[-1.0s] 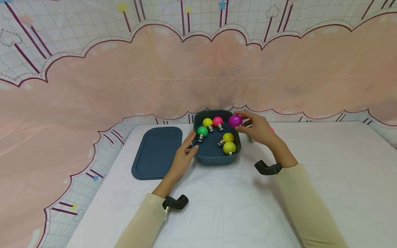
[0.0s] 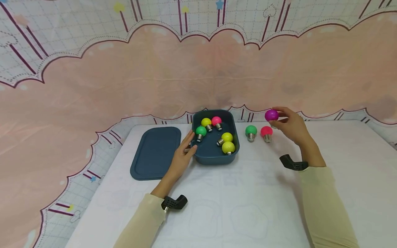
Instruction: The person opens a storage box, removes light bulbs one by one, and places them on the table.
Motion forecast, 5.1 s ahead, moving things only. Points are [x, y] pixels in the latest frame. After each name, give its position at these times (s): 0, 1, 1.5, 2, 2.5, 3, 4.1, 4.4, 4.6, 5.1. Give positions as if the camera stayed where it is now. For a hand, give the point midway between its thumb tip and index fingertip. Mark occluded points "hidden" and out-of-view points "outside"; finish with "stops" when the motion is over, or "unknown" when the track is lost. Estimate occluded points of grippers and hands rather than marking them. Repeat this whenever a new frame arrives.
purple light bulb: [271, 116] [281, 130] stops
right hand: [266, 115] [275, 129] stops

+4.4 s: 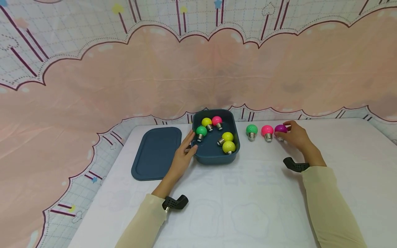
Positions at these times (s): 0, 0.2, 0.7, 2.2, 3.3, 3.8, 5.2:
right hand: [275, 129] [275, 128] [276, 130] [276, 130] [275, 130] [275, 130] [244, 119]

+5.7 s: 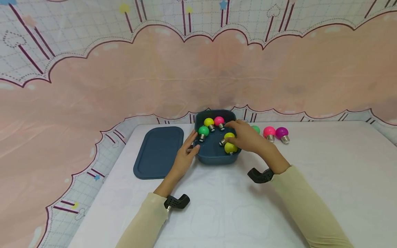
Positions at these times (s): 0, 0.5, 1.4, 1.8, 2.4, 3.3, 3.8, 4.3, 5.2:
yellow light bulb: [231, 148] [229, 148] [220, 143] [216, 144] [221, 134] [270, 116] [286, 117] [297, 123] [295, 131]
right hand: [222, 133] [220, 140] [214, 142] [210, 145] [215, 134] [264, 116] [281, 116] [291, 121] [290, 129]

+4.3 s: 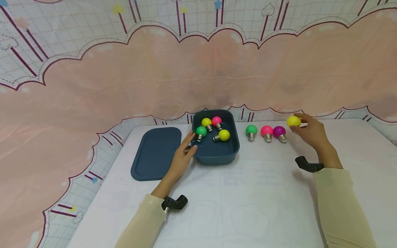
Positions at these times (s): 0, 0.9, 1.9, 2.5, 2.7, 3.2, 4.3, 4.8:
yellow light bulb: [294, 122] [293, 129] stops
right hand: [288, 120] [287, 128] [287, 128] [289, 129] [289, 128] [289, 128] [239, 120] [214, 132]

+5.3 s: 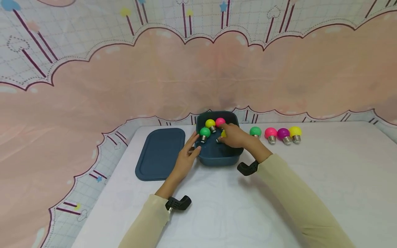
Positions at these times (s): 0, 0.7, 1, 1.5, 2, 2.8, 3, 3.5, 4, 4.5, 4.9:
yellow light bulb: [223, 135] [215, 139] [212, 141] [212, 136] [224, 128] [252, 131] [256, 136] [259, 149] stops
right hand: [214, 133] [209, 139] [207, 140] [208, 136] [218, 127] [247, 129] [251, 134] [253, 146] stops

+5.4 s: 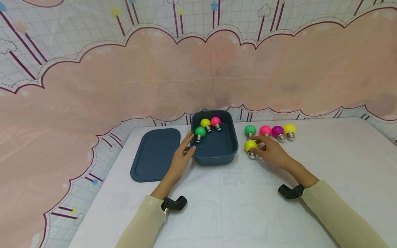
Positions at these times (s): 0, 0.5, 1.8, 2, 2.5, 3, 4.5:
yellow light bulb: [251, 147] [250, 147] [242, 147] [242, 147] [243, 146] [256, 146] [260, 147]
right hand: [247, 144] [246, 144] [246, 145] [241, 145] [236, 146] [250, 146] [256, 142]

